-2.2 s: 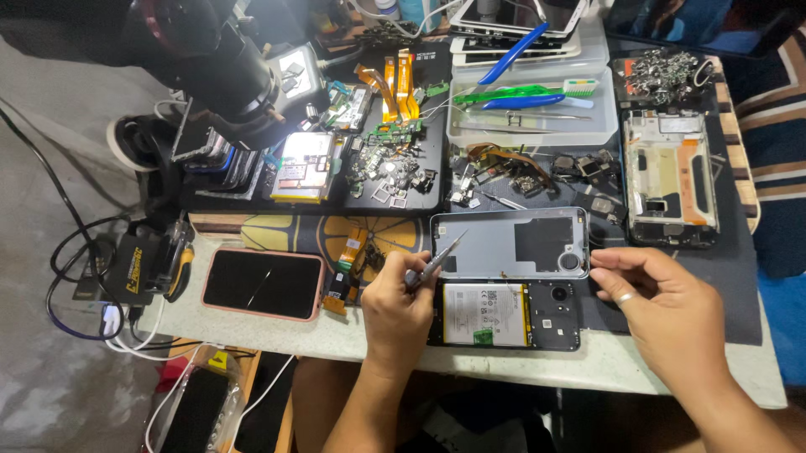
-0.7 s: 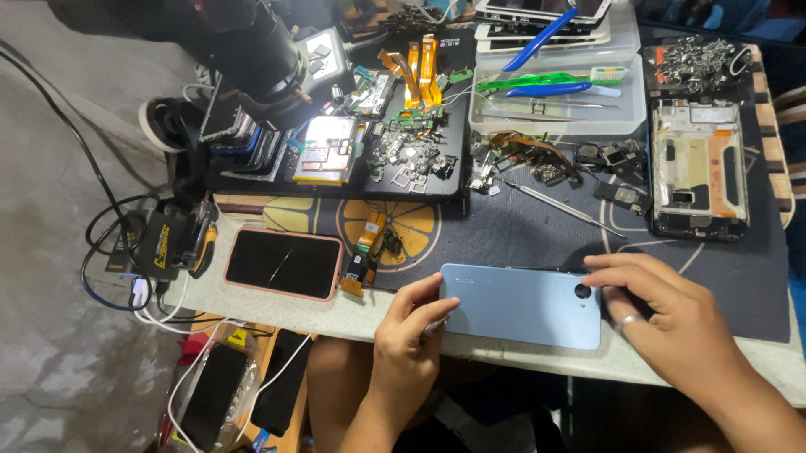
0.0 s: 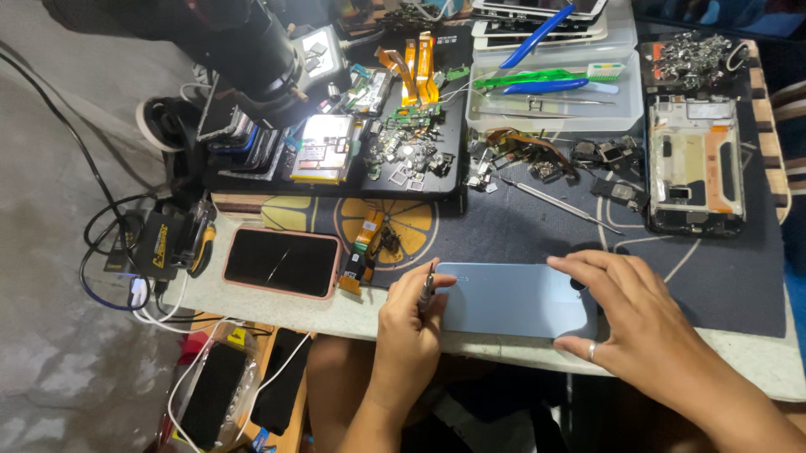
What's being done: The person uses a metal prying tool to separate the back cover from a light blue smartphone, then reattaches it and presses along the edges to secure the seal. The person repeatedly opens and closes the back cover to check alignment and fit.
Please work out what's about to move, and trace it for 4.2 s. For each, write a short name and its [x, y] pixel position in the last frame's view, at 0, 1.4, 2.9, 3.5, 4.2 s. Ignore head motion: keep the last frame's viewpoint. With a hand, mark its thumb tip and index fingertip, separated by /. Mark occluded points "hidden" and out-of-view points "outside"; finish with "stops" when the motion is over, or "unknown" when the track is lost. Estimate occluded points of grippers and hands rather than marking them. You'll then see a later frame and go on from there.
light blue phone back cover: [514, 299] [627, 181] [652, 188] [649, 217] [647, 227]
smartphone body with exposed metal frame: hidden [628, 185] [643, 163] [641, 189] [638, 204]
metal prying tool: [428, 288] [461, 150] [542, 251] [558, 216] [580, 198]
left hand: [441, 297]/[449, 282] [536, 131]/[541, 94] [561, 217]/[566, 183] [574, 254]/[582, 187] [599, 262]/[601, 210]
right hand: [561, 350]/[556, 262] [716, 177]/[724, 151] [719, 169]/[729, 144] [710, 184]/[718, 154] [696, 178]/[707, 130]

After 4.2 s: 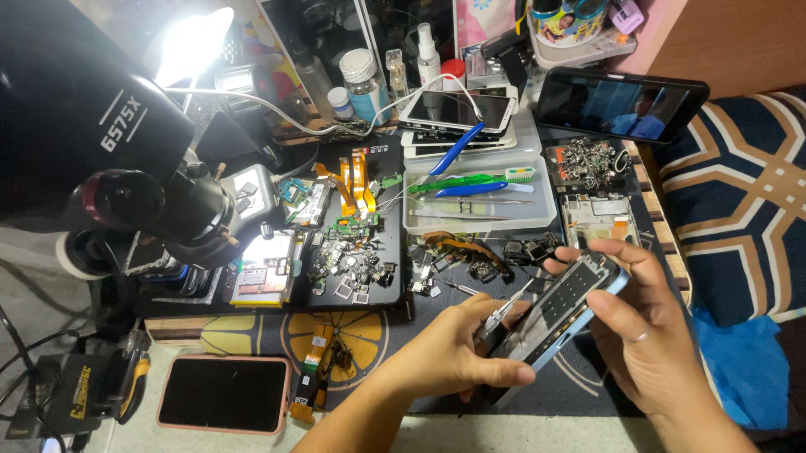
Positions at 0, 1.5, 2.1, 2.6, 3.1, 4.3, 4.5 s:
light blue phone back cover: [563, 336] [573, 325] [577, 313] [573, 305] [580, 302] [577, 309] [575, 310]
smartphone body with exposed metal frame: [549, 321] [542, 292] [541, 284] [536, 276] [547, 282] stops
metal prying tool: [504, 311] [483, 293] [478, 296] [489, 305] [515, 313] [513, 319] [521, 328]
left hand: [526, 383]/[525, 314] [531, 347]/[522, 288] [529, 349]/[511, 286] [526, 338]/[497, 268] [530, 342]/[509, 272] [537, 344]/[512, 272] [540, 344]/[520, 275]
right hand: [592, 291]/[593, 245] [629, 267]/[606, 226] [650, 272]/[612, 223] [587, 295]/[587, 255] [575, 307]/[623, 233] [626, 260]/[607, 217] [623, 258]/[605, 214]

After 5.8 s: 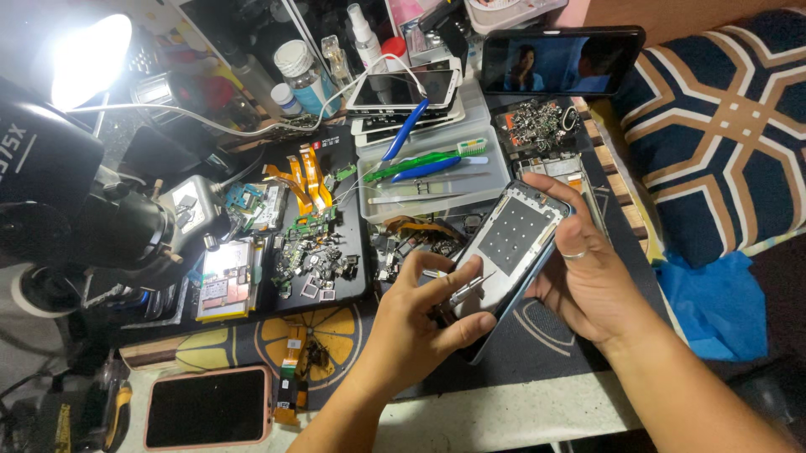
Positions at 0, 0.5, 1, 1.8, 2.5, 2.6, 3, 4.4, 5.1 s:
light blue phone back cover: [525, 279] [525, 280] [525, 280] [542, 301] [579, 323] [582, 323] [560, 305] [531, 300] hidden
smartphone body with exposed metal frame: [501, 260] [504, 258] [508, 262] [527, 272] [547, 294] [548, 296] [534, 278] [512, 277] [495, 251]
metal prying tool: [463, 293] [469, 298] [470, 298] [436, 273] [419, 261] [418, 260] [425, 260] [424, 262] [410, 267]
left hand: [490, 324]/[478, 265] [494, 327]/[480, 264] [489, 333]/[483, 265] [447, 293]/[455, 253] [450, 288]/[443, 241] [447, 286]/[448, 249] [444, 287]/[448, 268] [447, 287]/[453, 281] [432, 278]/[429, 267]
right hand: [580, 224]/[530, 181] [576, 229]/[526, 178] [581, 226]/[541, 187] [602, 211]/[561, 182] [643, 238]/[568, 186] [639, 240]/[567, 186] [616, 242]/[568, 181] [597, 241]/[541, 188] [550, 219]/[522, 206]

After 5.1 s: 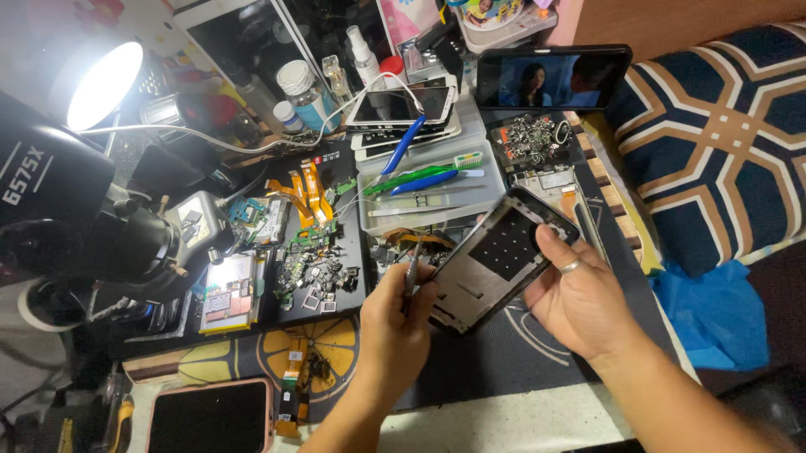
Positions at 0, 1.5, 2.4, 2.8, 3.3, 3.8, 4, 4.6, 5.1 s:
light blue phone back cover: hidden [514, 266] [511, 265] [509, 265] [506, 267] [504, 267] [499, 264] [485, 242] hidden
smartphone body with exposed metal frame: [494, 262] [508, 303] [512, 298] [511, 296] [516, 295] [511, 292] [506, 278] [473, 246] [468, 246]
metal prying tool: [411, 277] [477, 347] [481, 355] [480, 351] [492, 329] [479, 338] [468, 326] [392, 274] [392, 265]
left hand: [433, 288]/[429, 277] [443, 313]/[450, 302] [450, 319]/[449, 295] [450, 314]/[449, 292] [455, 329]/[477, 285] [455, 322]/[461, 289] [442, 314]/[450, 290] [427, 281]/[429, 267] [430, 277]/[435, 270]
right hand: [547, 230]/[520, 218] [577, 271]/[544, 209] [592, 257]/[552, 228] [588, 256]/[550, 228] [572, 259]/[549, 225] [574, 253]/[541, 230] [585, 265]/[535, 222] [516, 264]/[509, 227] [506, 268]/[506, 226]

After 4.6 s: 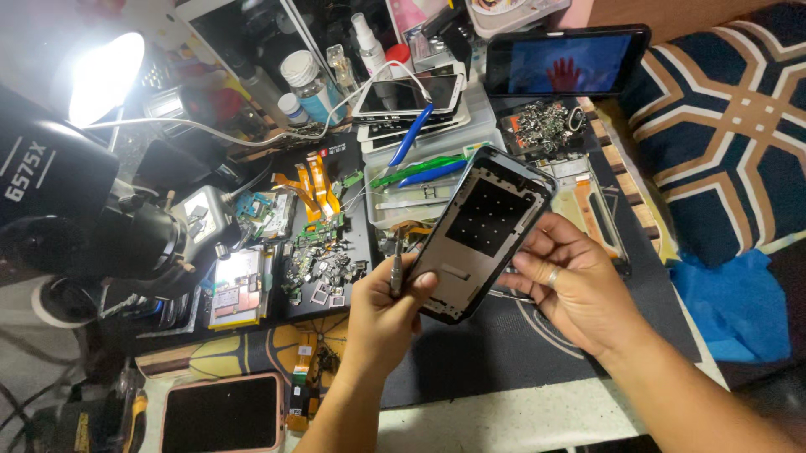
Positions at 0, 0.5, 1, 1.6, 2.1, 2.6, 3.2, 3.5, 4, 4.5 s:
light blue phone back cover: [491, 234] hidden hidden hidden [476, 220] [526, 268] [533, 271] [531, 269] [526, 272] [515, 270]
smartphone body with exposed metal frame: [479, 238] [474, 238] [476, 237] [478, 239] [495, 244] [533, 298] [539, 307] [538, 305] [534, 300] [522, 298]
metal prying tool: [397, 268] [396, 259] [394, 258] [396, 260] [414, 283] [485, 377] [493, 374] [504, 350] [487, 353] [457, 352]
left hand: [433, 275]/[435, 260] [435, 270]/[440, 263] [434, 269]/[427, 252] [439, 274]/[430, 258] [446, 282]/[433, 274] [467, 321]/[473, 308] [463, 325]/[492, 306] [468, 319]/[486, 289] [455, 312]/[466, 279] [431, 313]/[434, 282]
right hand: [523, 255]/[515, 218] [513, 260]/[512, 218] [515, 255]/[516, 215] [516, 255]/[520, 226] [518, 263]/[518, 221] [562, 241]/[544, 245] [566, 242]/[551, 252] [572, 241]/[555, 251] [566, 237]/[547, 251] [527, 263]/[520, 247]

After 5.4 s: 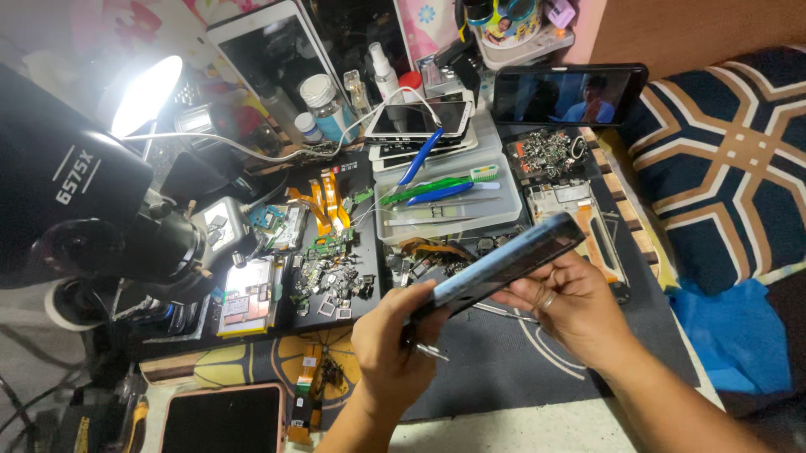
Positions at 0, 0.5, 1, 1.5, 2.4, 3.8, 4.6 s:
light blue phone back cover: [494, 259] [474, 220] [467, 219] [484, 249] [512, 282] [501, 308] [489, 321]
smartphone body with exposed metal frame: [499, 273] [484, 261] [480, 262] [498, 271] hidden hidden [469, 335]
metal prying tool: [427, 350] [401, 327] [393, 314] [419, 346] [461, 382] [459, 381] [425, 354]
left hand: [441, 304]/[428, 283] [435, 295]/[425, 261] [439, 292]/[426, 255] [447, 306]/[444, 274] [448, 328]/[473, 300] [471, 348]/[465, 319] [467, 335]/[463, 309]
right hand: [519, 281]/[508, 256] [518, 279]/[502, 245] [521, 279]/[506, 247] [572, 244]/[548, 227] [571, 272]/[559, 237] [546, 326]/[519, 298] [558, 340]/[515, 303]

